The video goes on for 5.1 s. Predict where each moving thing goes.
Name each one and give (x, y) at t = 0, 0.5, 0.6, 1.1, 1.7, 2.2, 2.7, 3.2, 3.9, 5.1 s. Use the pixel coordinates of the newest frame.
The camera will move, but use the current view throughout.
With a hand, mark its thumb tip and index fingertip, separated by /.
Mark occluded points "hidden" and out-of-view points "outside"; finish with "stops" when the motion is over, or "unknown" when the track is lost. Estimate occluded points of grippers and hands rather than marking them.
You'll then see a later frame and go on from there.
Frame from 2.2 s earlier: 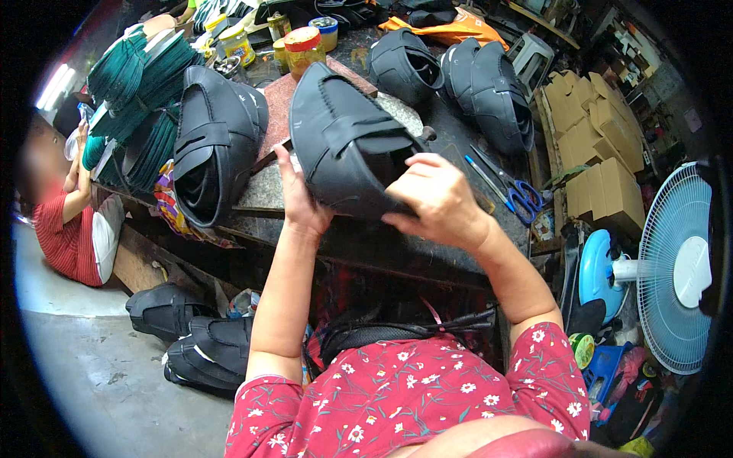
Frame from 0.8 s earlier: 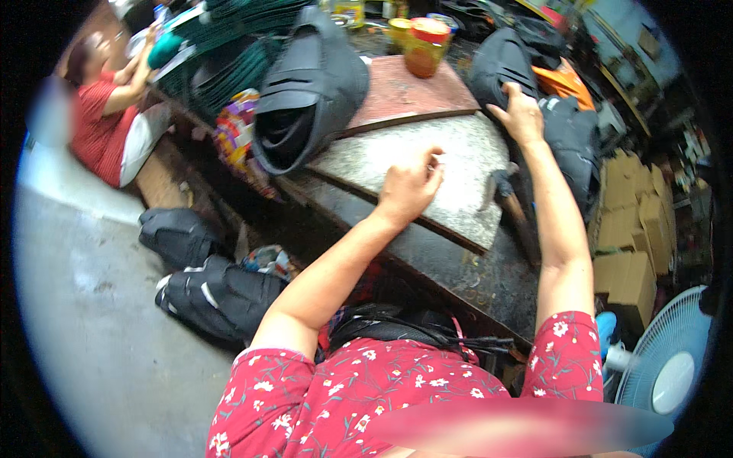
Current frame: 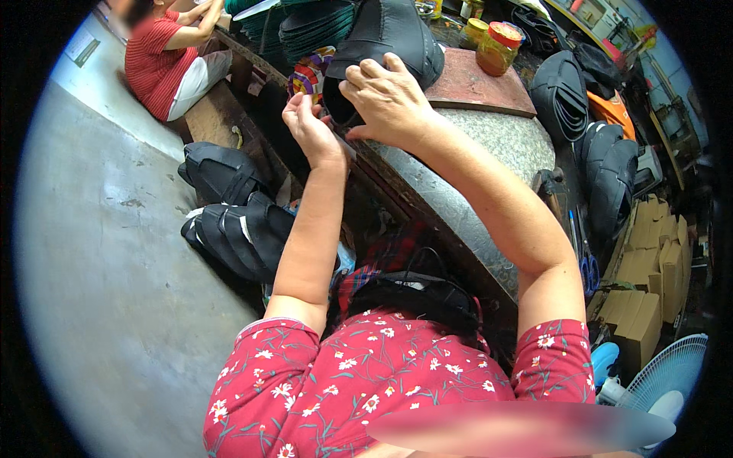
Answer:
stack of black shoe uppers: (387, 46) (411, 46) (413, 46) (432, 59) (484, 102) (485, 95) (494, 110) (494, 110) (494, 110) (473, 77)
glue jar with red lid: (498, 48) (498, 48) (498, 48) (498, 48) (498, 48) (520, 54) (565, 126) (537, 95) (520, 63) (442, 24)
left hand: (299, 98)/(300, 93) (352, 76)/(368, 74) (350, 69)/(360, 70) (383, 68)/(395, 74) (450, 105)/(426, 72) (482, 177)/(491, 139) (577, 109)/(578, 90) (546, 59)/(551, 55) (532, 66)/(524, 23) (453, 27)/(443, 4)
right hand: (355, 128)/(346, 86) (386, 122)/(381, 81) (388, 116)/(388, 74) (444, 114)/(450, 87) (520, 57)/(529, 53) (503, 64)/(533, 44) (535, 145)/(577, 101) (517, 128)/(557, 79) (498, 97)/(545, 49) (469, 153)/(481, 94)

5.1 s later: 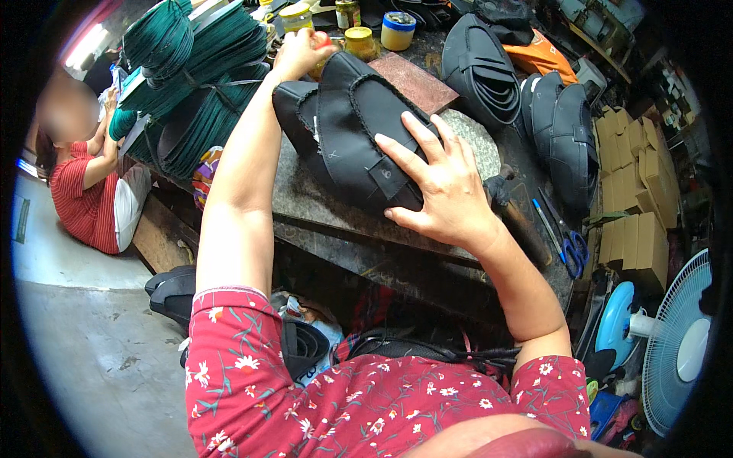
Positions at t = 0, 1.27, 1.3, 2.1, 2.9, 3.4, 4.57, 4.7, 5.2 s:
stack of black shoe uppers: (481, 71) (481, 71) (481, 71) (481, 71) (481, 71) (483, 62) (472, 99) (472, 100) (470, 105)
stack of black shoe uppers: (361, 132) (378, 128) (378, 127) (372, 142) (366, 141) (375, 148) (369, 147) (368, 144) (382, 152)
left hand: (333, 48)/(314, 27) (383, 192)/(386, 157) (375, 189)/(378, 151) (348, 145)/(326, 109) (332, 151)/(315, 113) (333, 173)/(303, 137) (329, 170)/(303, 134) (330, 158)/(300, 131) outside
right hand: (397, 208)/(382, 139) (435, 253)/(424, 201) (435, 245)/(427, 200) (392, 226)/(407, 192) (386, 219)/(405, 186) (463, 113)/(475, 86) (466, 179)/(483, 136) (462, 189)/(483, 140) (536, 163)/(560, 146)

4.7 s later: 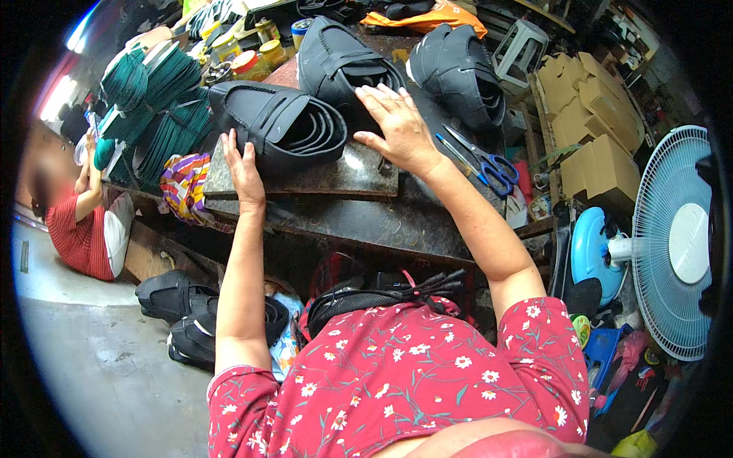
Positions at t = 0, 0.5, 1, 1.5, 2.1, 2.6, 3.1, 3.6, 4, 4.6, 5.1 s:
stack of black shoe uppers: (281, 126) (278, 124) (278, 124) (278, 124) (278, 124) (278, 124) (278, 124) (268, 120) (260, 118) stops
stack of black shoe uppers: (458, 76) (458, 76) (460, 65) (453, 70) (448, 62) (426, 58) stops
left hand: (249, 141)/(229, 129) (169, 212)/(112, 167) (267, 172)/(248, 151) (266, 170)/(250, 151) (267, 171)/(250, 152) (270, 169)/(252, 151) (280, 165)/(250, 148) (281, 163)/(250, 147) (283, 159)/(251, 142) (304, 193)/(295, 166) (357, 101)/(351, 65)
right hand: (354, 137)/(359, 93) (416, 96)/(435, 75) (473, 104)/(483, 86) (476, 94)/(488, 83) (466, 100)/(469, 76) (429, 95)/(438, 77) (357, 109)/(361, 62) (317, 172)/(298, 124) (331, 194)/(311, 158) (353, 166)/(339, 149) (496, 167)/(505, 158)

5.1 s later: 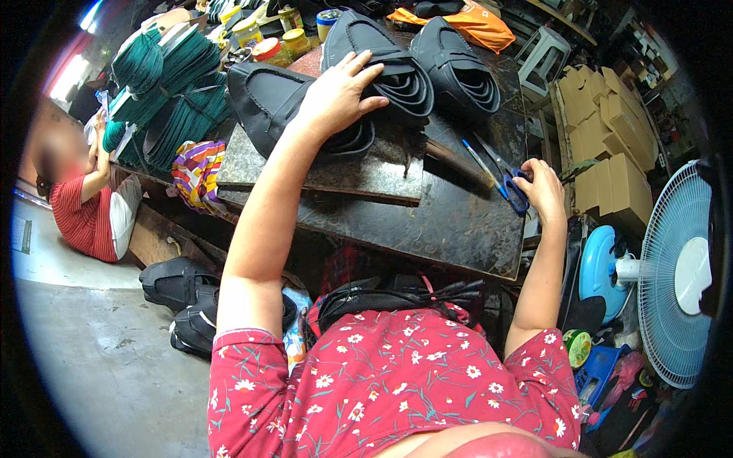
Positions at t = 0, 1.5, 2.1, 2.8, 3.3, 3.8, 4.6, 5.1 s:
blue-handled scissors: (507, 181) (502, 183) (486, 133) (445, 102) (447, 102) (476, 123) (492, 160) (517, 164)
left hand: (387, 100)/(382, 61) (382, 120)/(374, 79) (382, 113)/(371, 74) (386, 104)/(372, 67) (386, 104)/(372, 67) (382, 102)/(374, 64) (384, 207)/(393, 189) (385, 200)/(383, 177)
right hand: (518, 178)/(527, 170) (508, 193)/(518, 192) (474, 145)/(482, 152) (429, 104)/(447, 123) (436, 107)/(456, 120) (463, 135)/(478, 137) (501, 170)/(503, 154) (481, 162)/(485, 157)

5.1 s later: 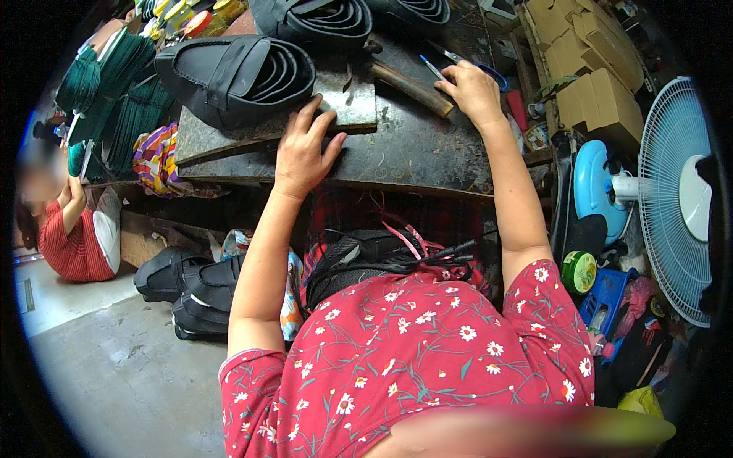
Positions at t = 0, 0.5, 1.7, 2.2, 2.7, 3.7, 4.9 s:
stack of black shoe uppers: (235, 78) (235, 78) (235, 78) (235, 78) (235, 78) (226, 66) (209, 94)
blue pen: (435, 70) (473, 65) hidden hidden hidden hidden hidden
hammer with wooden handle: (407, 86) (407, 86) (407, 86) (407, 86) (419, 65) hidden hidden
left hand: (341, 134)/(334, 111) (336, 134)/(326, 114) (343, 136)/(329, 109) (353, 135)/(338, 110) (355, 136)/(341, 109) (260, 89)/(226, 69) (236, 198)/(215, 192)
right hand: (443, 80)/(447, 75) (471, 75)/(478, 66) (638, 257)/(646, 264) (422, 97)/(432, 62) (432, 83)/(432, 58) (317, 58)/(325, 34) (225, 95)/(205, 88)

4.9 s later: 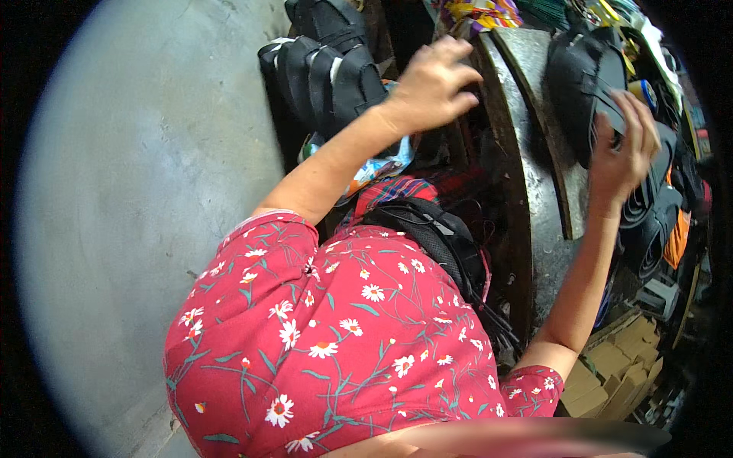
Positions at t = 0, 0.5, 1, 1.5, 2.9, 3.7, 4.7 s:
tall stack of black shoe uppers with white lining: (324, 82) (324, 96) (317, 98) (321, 84) (355, 45) (677, 194) (694, 234)
left hand: (471, 101)/(475, 77) (273, 103)/(285, 108) (264, 109)/(273, 108) (267, 94)/(286, 81) (253, 68)/(278, 59) (676, 131)/(650, 90) (634, 172)/(652, 142)
right hand: (601, 110)/(610, 94) (383, 158)/(388, 134) (395, 170)/(386, 129) (389, 159)/(374, 115) (403, 179)/(396, 134) (655, 259)/(665, 242) (677, 290)/(687, 266)

